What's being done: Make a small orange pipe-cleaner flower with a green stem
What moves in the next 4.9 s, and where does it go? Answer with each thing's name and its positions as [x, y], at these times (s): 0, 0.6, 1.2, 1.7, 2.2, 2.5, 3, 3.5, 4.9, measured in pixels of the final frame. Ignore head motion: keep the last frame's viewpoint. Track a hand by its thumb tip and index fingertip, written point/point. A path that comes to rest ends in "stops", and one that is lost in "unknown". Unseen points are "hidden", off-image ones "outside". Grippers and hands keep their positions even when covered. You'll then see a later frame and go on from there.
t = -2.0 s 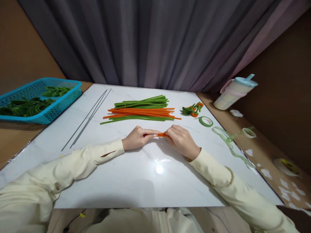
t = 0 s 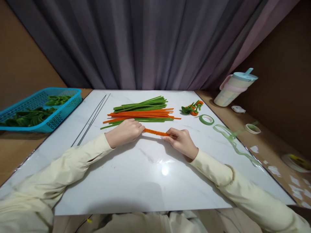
orange pipe cleaner: [156, 133] [157, 137] [157, 139] [154, 142] [152, 148] [154, 143] [153, 138] [149, 130] [150, 134]
left hand: [140, 129]/[138, 132] [145, 136]/[144, 139] [147, 141]/[151, 141] [154, 144]/[158, 138] [148, 152]/[166, 140] [148, 146]/[159, 134] [145, 139]/[145, 141] [140, 133]/[145, 134] [149, 135]/[143, 138]
right hand: [163, 136]/[167, 139] [162, 139]/[162, 141] [162, 140]/[161, 143] [159, 143]/[158, 148] [163, 149]/[156, 151] [164, 145]/[156, 142] [157, 138]/[154, 137] [150, 133]/[149, 131] [148, 138]/[150, 138]

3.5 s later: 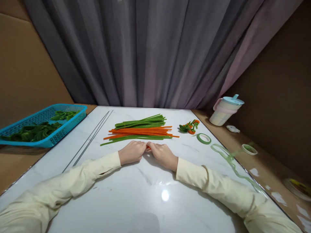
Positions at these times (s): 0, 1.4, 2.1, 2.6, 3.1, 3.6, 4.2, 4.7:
left hand: [139, 151]/[144, 151] [147, 153]/[142, 156] stops
right hand: [149, 150]/[148, 148] [146, 156]/[149, 156] stops

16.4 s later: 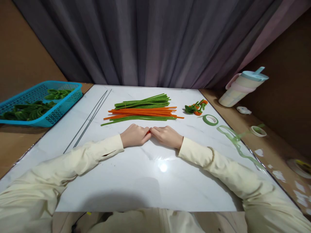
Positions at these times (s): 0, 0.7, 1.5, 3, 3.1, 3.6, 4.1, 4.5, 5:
orange pipe cleaner: [150, 131] [150, 130] [149, 132] [153, 132] [153, 132] [152, 132] [153, 129] [152, 125] [152, 125]
left hand: [150, 134]/[144, 135] [150, 133]/[144, 135] [146, 130]/[145, 139] [149, 131]/[145, 137] [149, 131]/[145, 137] [147, 132]/[144, 137] [146, 129]/[143, 134] [144, 124]/[145, 127] [146, 125]/[147, 127]
right hand: [152, 134]/[152, 134] [153, 134]/[153, 134] [152, 134]/[152, 134] [158, 134]/[155, 129] [158, 134]/[155, 129] [158, 134]/[153, 130] [157, 131]/[157, 128] [160, 127]/[157, 128] [160, 127]/[154, 128]

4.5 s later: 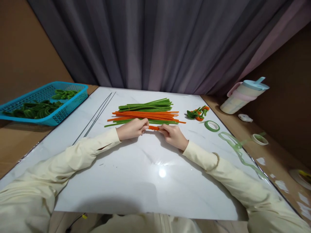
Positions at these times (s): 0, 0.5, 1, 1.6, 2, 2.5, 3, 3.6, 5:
orange pipe cleaner: [154, 128] [153, 128] [155, 128] [154, 130] [153, 130] [153, 128] [153, 129] [152, 129] [151, 135]
left hand: [146, 127]/[146, 130] [148, 128]/[149, 130] [145, 129]/[147, 133] [151, 131]/[146, 134] [148, 130]/[147, 132] [149, 129]/[145, 133] [150, 129]/[148, 132] [151, 130]/[150, 134] [149, 136]/[149, 138]
right hand: [162, 131]/[158, 132] [162, 131]/[156, 131] [162, 131]/[156, 127] [162, 133]/[161, 131] [163, 136]/[160, 134] [159, 128]/[158, 130] [159, 130]/[159, 131] [157, 131]/[157, 133] [156, 138]/[153, 137]

